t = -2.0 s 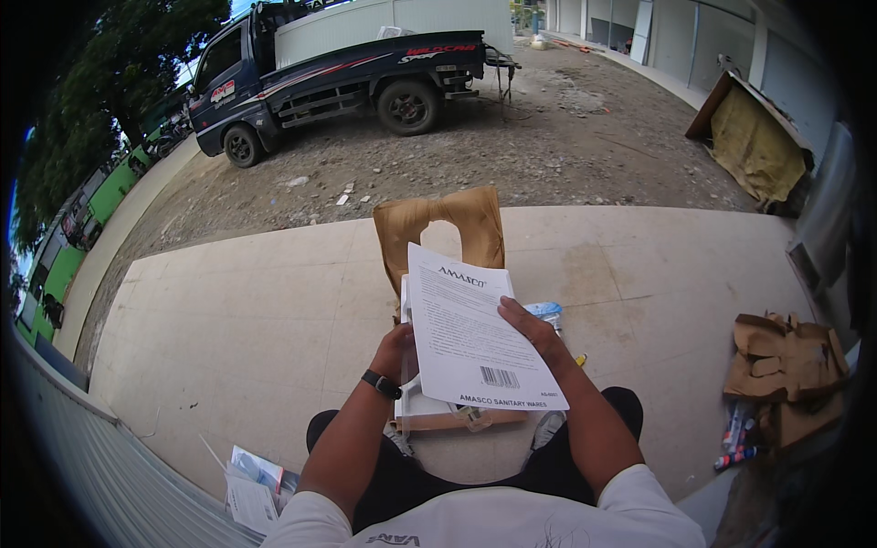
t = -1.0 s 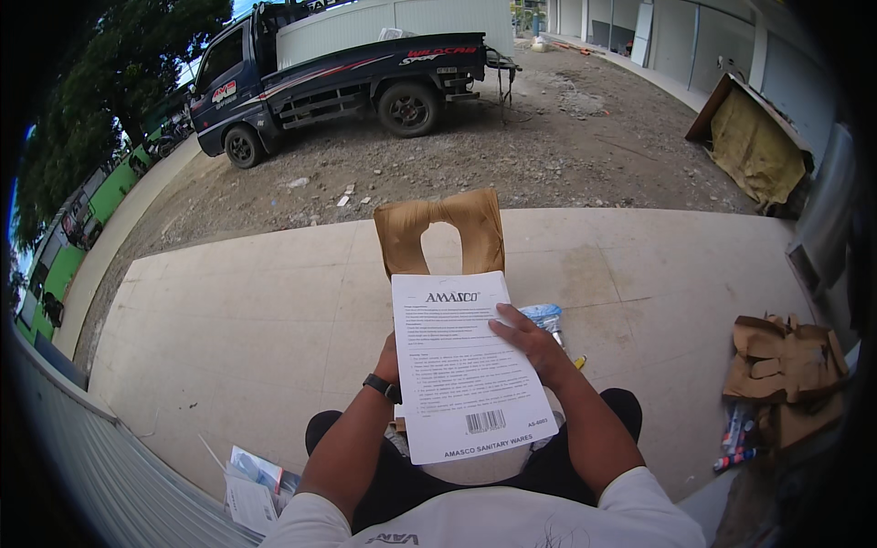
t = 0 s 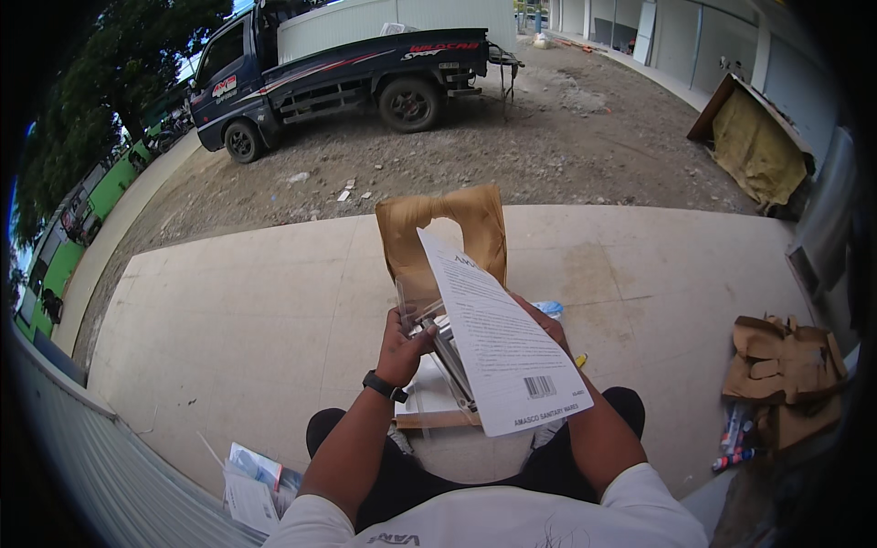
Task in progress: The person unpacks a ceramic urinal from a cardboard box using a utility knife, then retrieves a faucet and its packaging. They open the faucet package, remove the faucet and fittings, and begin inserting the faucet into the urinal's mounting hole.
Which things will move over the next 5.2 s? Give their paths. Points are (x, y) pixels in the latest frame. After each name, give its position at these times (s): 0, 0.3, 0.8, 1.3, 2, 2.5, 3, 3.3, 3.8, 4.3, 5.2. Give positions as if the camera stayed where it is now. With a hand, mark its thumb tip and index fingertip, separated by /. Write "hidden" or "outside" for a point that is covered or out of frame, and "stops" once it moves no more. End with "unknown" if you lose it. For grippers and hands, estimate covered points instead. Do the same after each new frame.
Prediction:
AMASCO faucet package with printed card: (500, 342) (475, 363) (474, 364) (505, 344) (499, 317) (458, 369) (454, 366) (456, 367) (496, 354) (470, 358) (493, 361)
left hand: (433, 328)/(416, 309) (428, 327)/(416, 304) (431, 331)/(420, 310) (429, 328)/(422, 309) (425, 329)/(421, 313) (418, 328)/(416, 315) (415, 332)/(418, 322) (410, 327)/(413, 315) (421, 326)/(419, 310) (426, 330)/(421, 321) (442, 339)/(439, 342)
right hand: (523, 316)/(519, 296) (505, 349)/(506, 313) (509, 344)/(506, 314) (517, 330)/(509, 306) (503, 346)/(502, 315) (501, 349)/(497, 324) (499, 353)/(492, 324) (510, 346)/(502, 316) (515, 324)/(508, 311) (499, 347)/(502, 338) (452, 378)/(463, 349)

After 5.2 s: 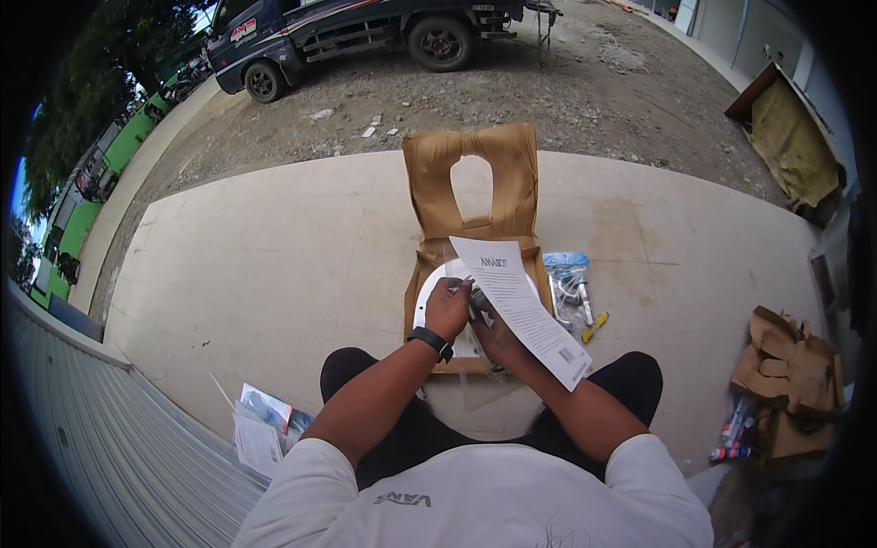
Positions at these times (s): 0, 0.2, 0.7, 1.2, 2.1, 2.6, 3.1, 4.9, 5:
AMASCO faucet package with printed card: (518, 310) (519, 301) (504, 299) (374, 239) (233, 440) (251, 433) stops
steel faucet: (478, 308) (485, 337) (487, 347) (503, 305) (522, 308) (522, 334) (497, 262) (498, 327) (498, 328)
cream plastic mounting nut: hidden hidden hidden hidden hidden hidden (548, 306) (522, 327) (521, 327)
left hand: (467, 282)/(462, 284) (480, 294)/(465, 291) (489, 304)/(470, 296) (333, 243)/(331, 233) (265, 467)/(249, 454) (470, 329)/(461, 261) (475, 258)/(462, 249) (514, 343)/(506, 318) (513, 343)/(505, 320)
right hand: (474, 324)/(488, 293) (476, 326)/(486, 296) (476, 325)/(481, 309) (519, 305)/(514, 289) (525, 295)/(525, 284) (499, 296)/(500, 281) (543, 286)/(531, 295) (516, 322)/(519, 324) (516, 322)/(520, 327)

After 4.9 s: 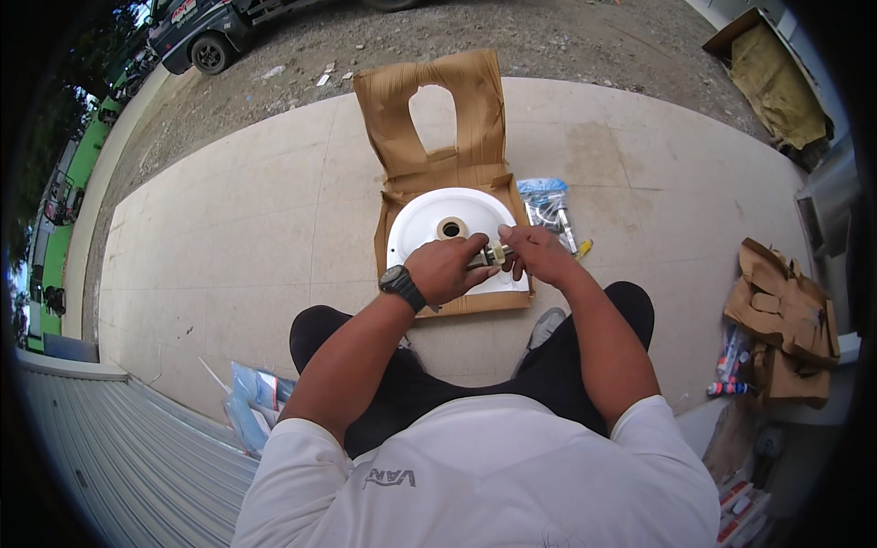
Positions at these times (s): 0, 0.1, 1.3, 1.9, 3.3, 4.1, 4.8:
right hand: (491, 250)/(496, 252) (492, 250)/(498, 255) (489, 245)/(489, 232) (487, 254)/(485, 240) (489, 251)/(485, 225) (489, 251)/(485, 231) (485, 257)/(487, 242)

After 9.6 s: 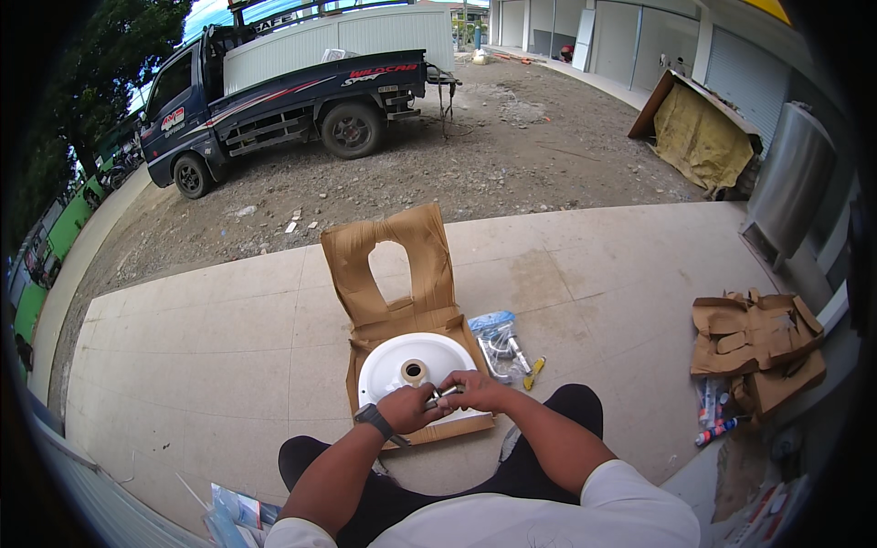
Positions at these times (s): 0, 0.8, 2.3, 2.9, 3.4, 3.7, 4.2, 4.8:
left hand: (446, 413)/(429, 399) (448, 407)/(437, 387) (447, 410)/(432, 393) (445, 409)/(436, 384) (438, 408)/(441, 376) (438, 410)/(442, 384) stops
right hand: (440, 403)/(441, 392) (445, 398)/(445, 386) (446, 397)/(442, 387) (448, 392)/(445, 384) (449, 386)/(449, 377) (447, 397)/(448, 385) (453, 393)/(446, 382) (457, 387)/(446, 383)

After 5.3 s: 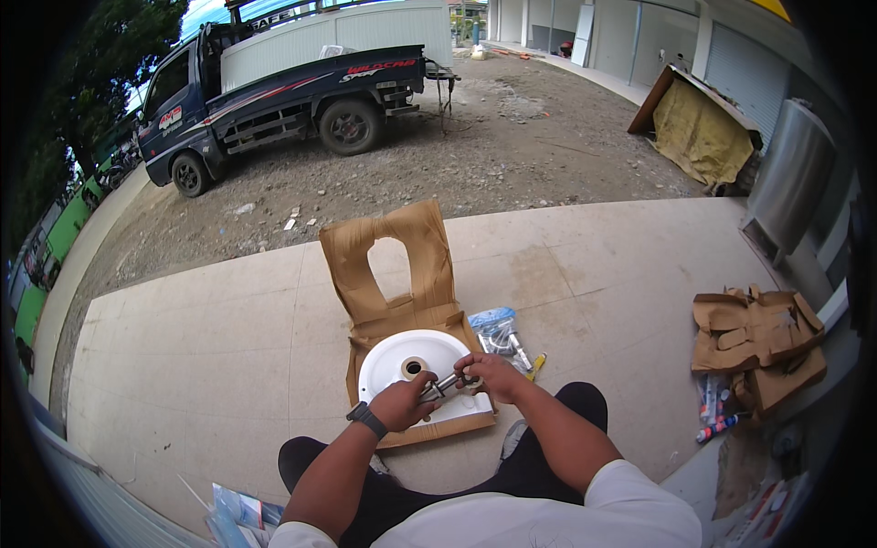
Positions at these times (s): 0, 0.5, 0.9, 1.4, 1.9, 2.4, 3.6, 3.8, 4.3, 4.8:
steel faucet: (434, 390) (428, 382) (427, 376) (421, 358) (423, 366) (429, 382) (544, 377) (543, 368) (543, 360) (543, 360)
black rubber washer: (462, 378) (517, 335) (515, 400) (507, 401) (507, 401) (507, 401) (507, 401) (507, 401) hidden hidden
left hand: (436, 404)/(433, 381) (433, 403)/(427, 376) (426, 410)/(423, 383) (421, 393)/(414, 370) (436, 380)/(425, 353) (438, 399)/(431, 369) (400, 415)/(391, 410) (400, 379)/(389, 373) (432, 392)/(418, 362) (433, 396)/(420, 383)
right hand: (466, 373)/(455, 366) (515, 342)/(512, 334) (520, 407)/(526, 405) (519, 402)/(520, 398) (445, 349)/(444, 346) (431, 368)/(433, 364) (538, 403)/(549, 404) (528, 393)/(539, 390) (438, 347)/(453, 336) (421, 346)/(436, 340)

